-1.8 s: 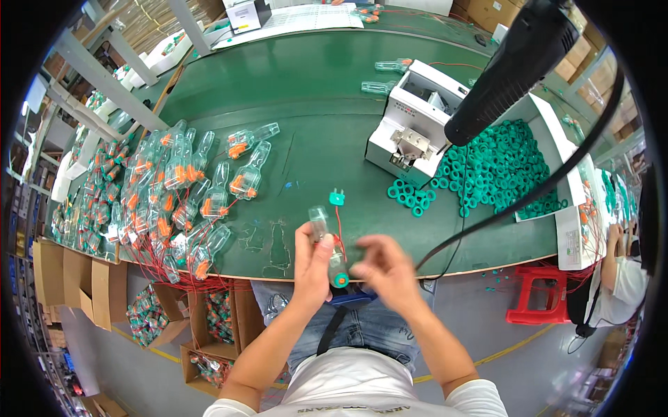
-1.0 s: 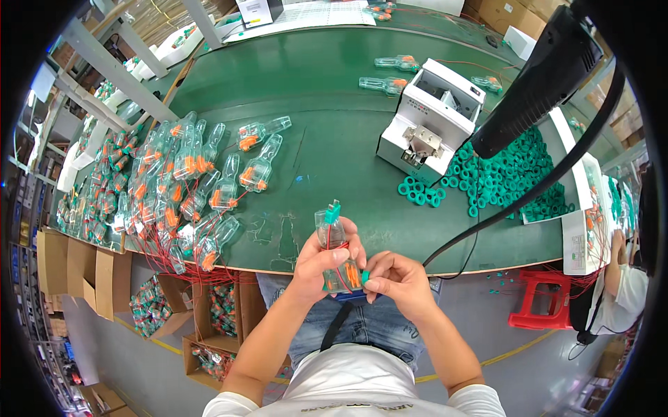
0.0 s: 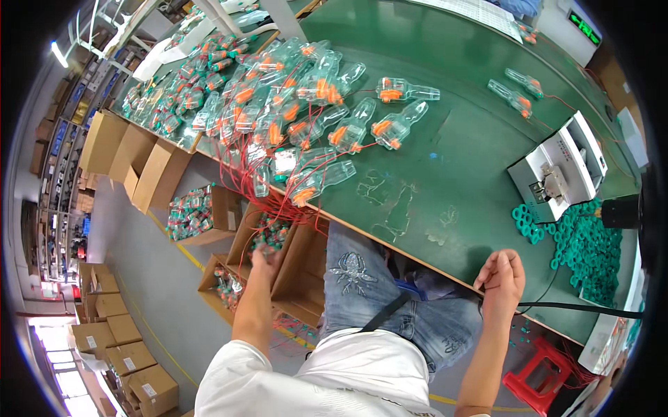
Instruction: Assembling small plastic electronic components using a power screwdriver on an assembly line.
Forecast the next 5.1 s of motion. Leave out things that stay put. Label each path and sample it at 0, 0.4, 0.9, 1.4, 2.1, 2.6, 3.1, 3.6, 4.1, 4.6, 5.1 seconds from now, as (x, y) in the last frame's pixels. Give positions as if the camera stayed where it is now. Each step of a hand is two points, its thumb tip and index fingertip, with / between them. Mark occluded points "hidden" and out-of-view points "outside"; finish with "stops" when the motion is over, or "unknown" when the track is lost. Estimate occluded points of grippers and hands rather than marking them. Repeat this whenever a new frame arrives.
black electric screwdriver: (624, 212) (624, 212) (624, 212) (624, 212) (624, 212) hidden (616, 168) (571, 230) (562, 232) hidden hidden
clear plastic toy with red cord: (511, 98) (511, 98) (486, 90) (467, 179) (476, 181) (476, 181) (476, 181) (476, 181) (476, 181) (476, 181) (484, 188)
left hand: (263, 244)/(267, 244) (431, 257)/(437, 252) (520, 111)/(530, 109) (446, 240)/(460, 229) (482, 99)/(474, 87) (470, 258)/(484, 254) (477, 273)/(481, 268) (482, 259)/(488, 248) (483, 259)/(484, 247) (490, 288)/(503, 268) (471, 210)/(458, 177)
right hand: (502, 254)/(493, 258) (509, 277)/(504, 275) (507, 275)/(504, 265) (541, 193)/(531, 174) (381, 328)/(384, 324) unknown

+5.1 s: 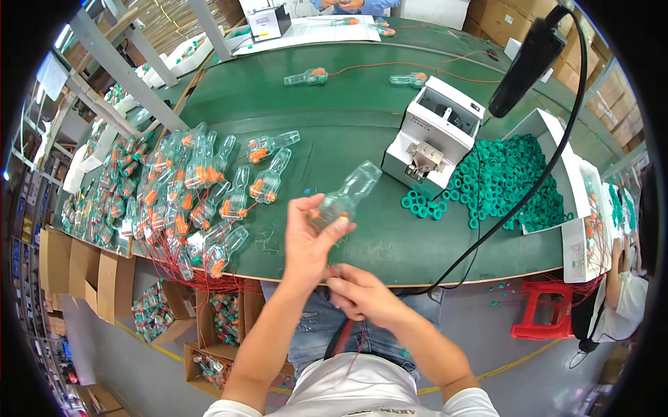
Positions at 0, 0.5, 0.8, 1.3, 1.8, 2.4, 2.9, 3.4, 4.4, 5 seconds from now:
clear plastic toy with red cord: (344, 198) (322, 276) (281, 337) (303, 283) (319, 312) (326, 332) (336, 269) (339, 255) (326, 239) (339, 243)
green plastic wheel: hidden hidden hidden hidden hidden hidden hidden hidden (361, 265) (353, 280)
left hand: (342, 223)/(320, 201) (303, 304)/(286, 273) (260, 332)/(249, 294) (297, 304)/(274, 288) (302, 317)/(290, 305) (300, 335)/(285, 326) (337, 287)/(339, 256) (348, 270)/(344, 246) (340, 236)/(322, 226) (356, 249)/(338, 233)
right hand: (335, 281)/(326, 279) (338, 334)/(333, 321) (353, 300)/(341, 288) (335, 347)/(334, 338) (334, 343)/(338, 339) (332, 318)/(338, 314) (352, 322)/(344, 313) (359, 289)/(359, 282) (359, 267)/(370, 261) (358, 279)/(369, 265)

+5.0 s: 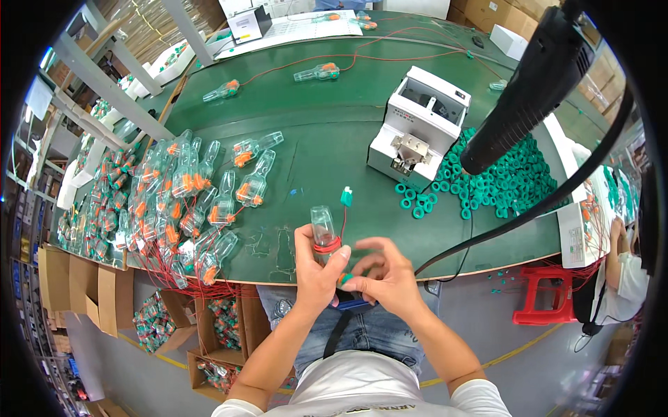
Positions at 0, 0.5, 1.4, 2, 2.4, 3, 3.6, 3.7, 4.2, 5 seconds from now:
clear plastic toy with red cord: (328, 242) (320, 243) (325, 286) (254, 335) hidden hidden hidden hidden hidden hidden
clear plastic toy with red cord: (222, 91) (222, 91) (222, 91) (222, 91) (222, 91) (222, 91) (209, 70) (221, 64) (322, 113) (336, 153)
clear plastic toy with red cord: (317, 73) (317, 73) (317, 73) (317, 73) (317, 73) (266, 86) (209, 108) (219, 106) (256, 182) (253, 222)
green plastic wheel: (419, 213) (419, 214) (353, 312) hidden hidden hidden hidden hidden hidden hidden
left hand: (346, 247)/(327, 232) (320, 236)/(324, 227) (333, 287)/(336, 282) (250, 327)/(253, 324) (250, 325)/(256, 321) (298, 78)/(291, 71) (247, 88)/(241, 89) (266, 85)/(258, 86) (332, 171)/(322, 169) (293, 75)/(286, 87)
right hand: (350, 278)/(360, 262) (407, 225)/(416, 216) (358, 309)/(353, 305) (379, 256)/(380, 258) (394, 246)/(401, 257) (381, 265)/(393, 271) (376, 263)/(388, 269) (376, 267)/(385, 270) (368, 239)/(376, 244) (326, 290)/(327, 286)

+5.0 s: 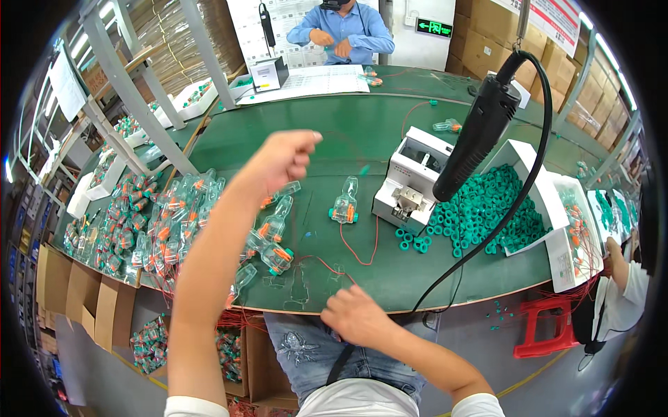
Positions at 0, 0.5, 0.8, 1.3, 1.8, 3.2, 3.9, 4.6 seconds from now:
black electric screwdriver: (477, 139) (477, 139) (485, 125) (432, 148) (408, 222) (476, 133) stops
clear plastic toy with red cord: (269, 252) (269, 252) (269, 252) (269, 252) (269, 252) (269, 252) (255, 263) (303, 318)
left hand: (318, 135)/(312, 144) (310, 141)/(306, 133) (388, 291)/(391, 276) (381, 285)/(381, 270) (379, 286)/(376, 276) (294, 388)/(290, 387) (275, 278)/(252, 260) (292, 337)/(275, 311)
right hand: (335, 318)/(336, 315) (357, 312)/(365, 290) (457, 123)/(486, 108) (429, 151)/(429, 134) (411, 244)/(398, 197) (304, 268)/(301, 260) (316, 303)/(315, 297) (324, 355)/(324, 346)

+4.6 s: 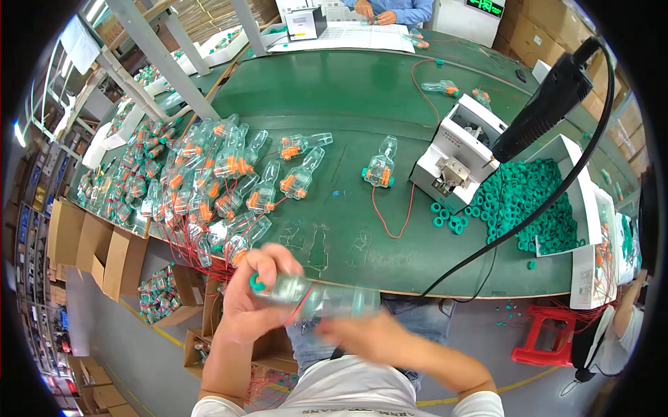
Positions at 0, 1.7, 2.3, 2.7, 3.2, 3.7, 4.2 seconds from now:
clear plastic toy with red cord: (313, 295) (326, 290) (332, 273) (344, 282) (286, 345) hidden hidden
clear plastic toy with red cord: (440, 88) (440, 88) (440, 88) (440, 88) (440, 88) (440, 88) (366, 72)
left hand: (298, 316)/(282, 286) (325, 297)/(318, 281) (345, 293)/(342, 260) (349, 296)/(345, 275) (279, 339)/(296, 336) (257, 315)/(260, 316) (391, 91)/(396, 83)
right hand: (332, 336)/(333, 326) (329, 324)/(340, 314) (358, 282)/(362, 274) (344, 320)/(362, 303) (344, 309)/(349, 308) (423, 251)/(422, 254) (432, 265)/(434, 267)

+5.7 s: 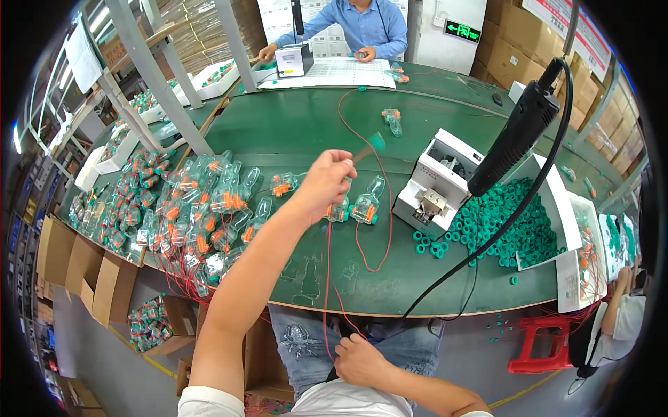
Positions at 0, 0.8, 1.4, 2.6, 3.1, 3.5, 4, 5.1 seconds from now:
black electric screwdriver: (515, 138) (509, 132) (458, 207) (518, 225) (536, 126) stops
clear plastic toy with red cord: (336, 203) (336, 203) (336, 203) (336, 203) (335, 204) (324, 225) (352, 331) (322, 299)
left hand: (353, 163)/(352, 159) (395, 296)/(404, 283) (386, 293)/(390, 278) (401, 305)/(399, 294) (348, 228)/(328, 193) (307, 238)/(328, 219) (331, 340)/(329, 307) (317, 332)/(315, 317)
right hand: (338, 368)/(347, 365) (491, 125)/(517, 115) (466, 214)/(456, 168) (536, 259)/(510, 176) (392, 286)/(394, 268) (323, 308)/(324, 291) (369, 315)/(370, 305) (340, 356)/(338, 350)

